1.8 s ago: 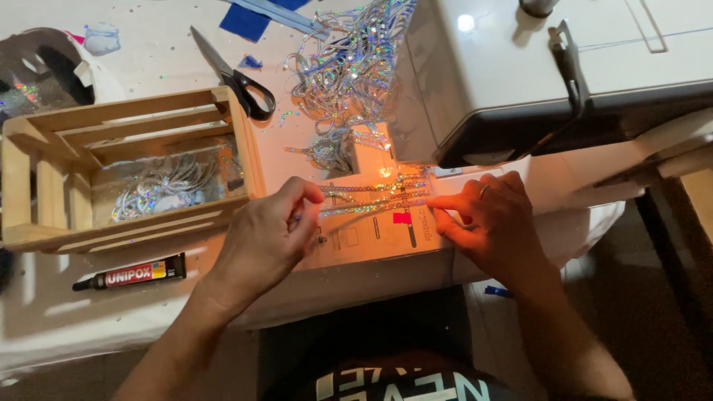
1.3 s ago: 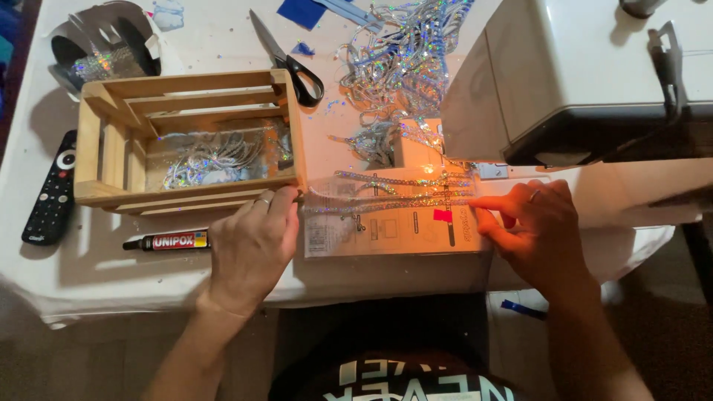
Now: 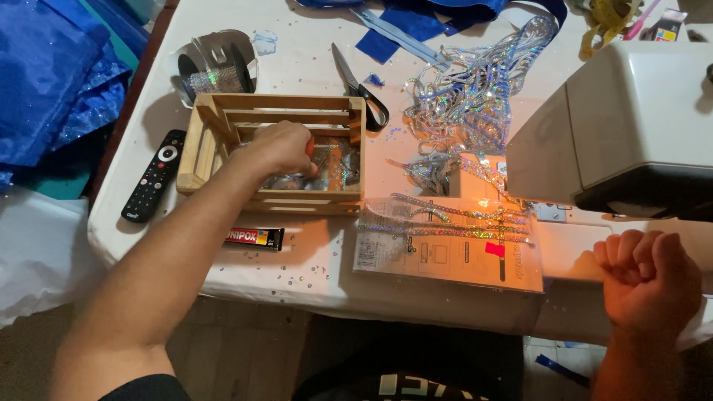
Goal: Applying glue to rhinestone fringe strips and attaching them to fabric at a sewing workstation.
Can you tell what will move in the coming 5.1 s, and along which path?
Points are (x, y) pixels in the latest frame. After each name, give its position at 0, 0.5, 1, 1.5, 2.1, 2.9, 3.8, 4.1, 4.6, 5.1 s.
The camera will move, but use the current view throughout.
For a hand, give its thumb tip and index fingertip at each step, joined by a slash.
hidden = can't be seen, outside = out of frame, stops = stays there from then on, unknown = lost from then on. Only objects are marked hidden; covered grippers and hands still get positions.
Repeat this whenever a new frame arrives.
silver sequin strip: hidden (301, 174) (282, 154) (312, 160) (451, 246) (433, 239) (432, 237) (430, 237) (438, 236) (436, 237)
left hand: (318, 179)/(305, 167) (312, 162)/(312, 167) (294, 134)/(291, 132) (340, 152)/(340, 148) (521, 264)/(512, 267) (504, 255)/(514, 247) (509, 255)/(503, 259) (505, 255)/(502, 258) (509, 256)/(498, 260) (491, 249)/(494, 237)
right hand: (647, 237)/(651, 276) (644, 244)/(654, 278) (638, 249)/(650, 278) (632, 238)/(627, 271) (542, 268)/(540, 265) (532, 259)/(542, 259) (527, 254)/(539, 250) (548, 258)/(561, 261) (558, 285)/(567, 288) (546, 280)/(558, 284)

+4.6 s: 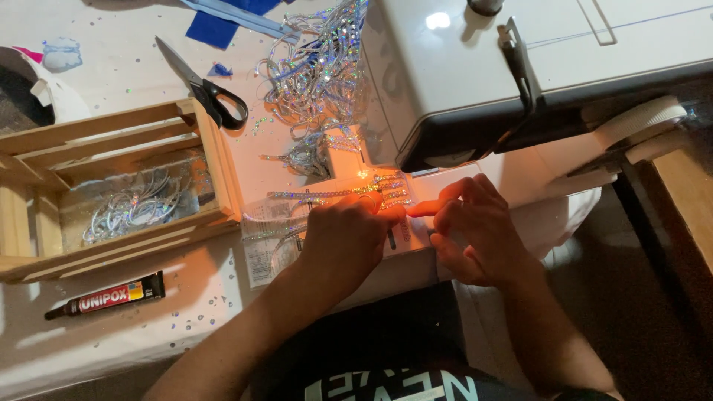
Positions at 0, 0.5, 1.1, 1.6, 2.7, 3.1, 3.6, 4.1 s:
silver sequin strip: hidden hidden hidden hidden hidden (144, 217) (99, 211) (167, 240)
left hand: (393, 222)/(387, 228) (374, 222)/(374, 208) (212, 240)/(206, 257) (36, 224)/(29, 224) (183, 213)/(147, 210) (155, 201)/(156, 205) (95, 191)/(91, 188) (164, 232)/(153, 223)
right hand: (434, 239)/(445, 238) (425, 237)/(438, 236) (436, 225)/(443, 231) (513, 180)/(507, 181) (521, 256)/(526, 254) (526, 261)/(525, 254) (524, 269)/(518, 260) (458, 248)/(461, 243)

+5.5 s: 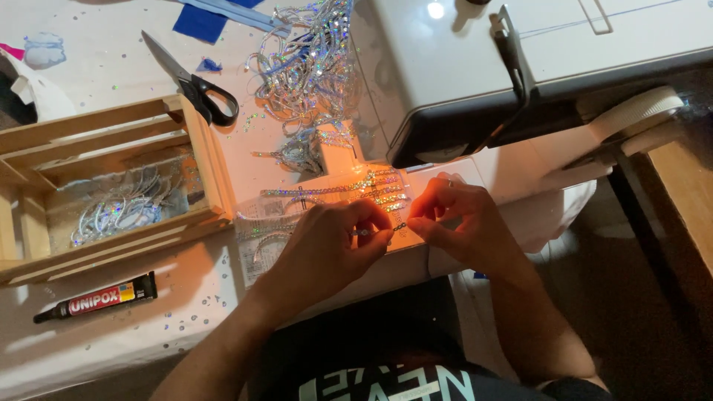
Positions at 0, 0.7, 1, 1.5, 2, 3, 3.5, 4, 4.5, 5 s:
silver sequin strip: hidden hidden hidden hidden hidden hidden hidden hidden (131, 198) (55, 198)
left hand: (394, 232)/(388, 231) (386, 227)/(393, 220) (385, 232)/(391, 229) (387, 230)/(388, 230) (381, 224)/(381, 223) (188, 257)/(176, 271) (106, 186)/(123, 196) (127, 185)/(120, 191) (135, 187)/(133, 188) outside
right hand: (409, 221)/(412, 221) (411, 215)/(427, 218) (412, 214)/(422, 216) (419, 213)/(436, 208) (405, 216)/(427, 217) (415, 213)/(430, 215) (460, 185)/(467, 191) (471, 191)/(471, 201) (473, 187)/(477, 208) (473, 186)/(479, 207)

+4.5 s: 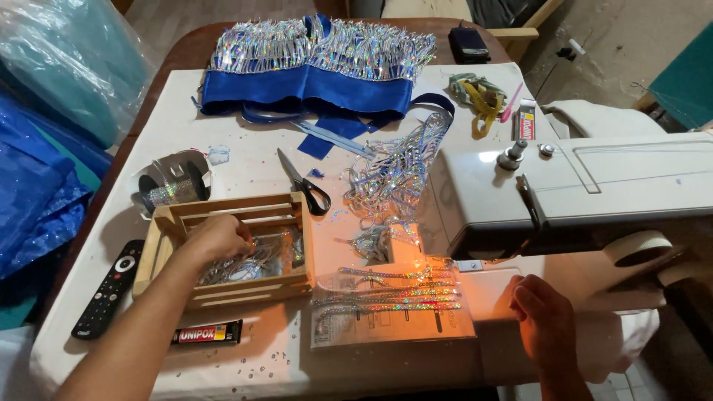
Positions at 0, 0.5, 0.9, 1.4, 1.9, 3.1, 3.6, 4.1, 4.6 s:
silver sequin strip: (247, 258) (216, 249) (189, 225) (246, 256) (370, 301) (381, 317) stops
left hand: (253, 251)/(250, 251) (195, 224)/(200, 216) (133, 184)/(135, 184) (245, 230)/(246, 230) (407, 318)/(405, 320) (422, 328)/(435, 321) (432, 316)/(434, 326) stops
right hand: (516, 292)/(520, 312) (516, 291)/(521, 311) (518, 289)/(523, 312) (516, 290)/(523, 310) (452, 323)/(451, 311) (462, 323)/(462, 322) (464, 311)/(474, 315) stops

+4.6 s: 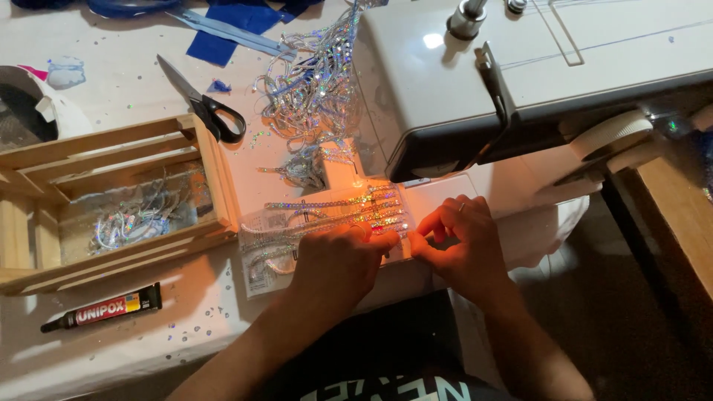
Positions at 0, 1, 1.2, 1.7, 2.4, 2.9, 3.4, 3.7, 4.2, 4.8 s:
silver sequin strip: hidden hidden hidden hidden hidden hidden hidden hidden (126, 219) (88, 222)
left hand: (379, 249)/(387, 250) (340, 254)/(348, 230) (292, 248)/(298, 225) (216, 261)/(217, 240) (57, 206)/(71, 206) (147, 216)/(149, 213) (165, 189)/(146, 195) (169, 188)/(148, 190) (116, 208)/(137, 202) (82, 199)/(84, 202)
right hand: (412, 234)/(426, 239) (414, 239)/(428, 245) (414, 239)/(428, 246) (412, 239)/(427, 245) (448, 212)/(449, 230) (471, 201)/(459, 221) (477, 208)/(465, 227) stops

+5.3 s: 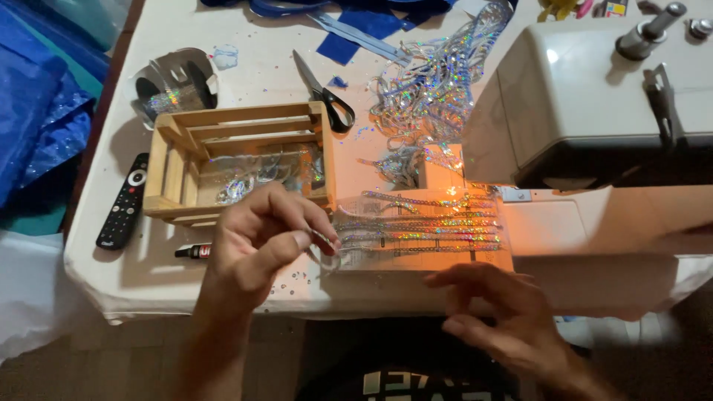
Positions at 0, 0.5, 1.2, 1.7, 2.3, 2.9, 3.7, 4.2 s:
silver sequin strip: (321, 254) (364, 285) (422, 318) (428, 317) (426, 317) (420, 264) (416, 259) (412, 257)
left hand: (303, 235)/(300, 237) (375, 283)/(372, 282) (455, 315)/(454, 326) (457, 318)/(467, 320) (459, 316)/(469, 318) (475, 269)/(485, 262) (470, 270)/(483, 271) (468, 268)/(468, 265)
right hand: (447, 319)/(441, 283) (385, 304)/(389, 291) (464, 302)/(469, 294) (493, 302)/(475, 294) (484, 300)/(487, 308) (506, 260)/(515, 259) (507, 265)/(520, 263) (501, 262)/(511, 264)

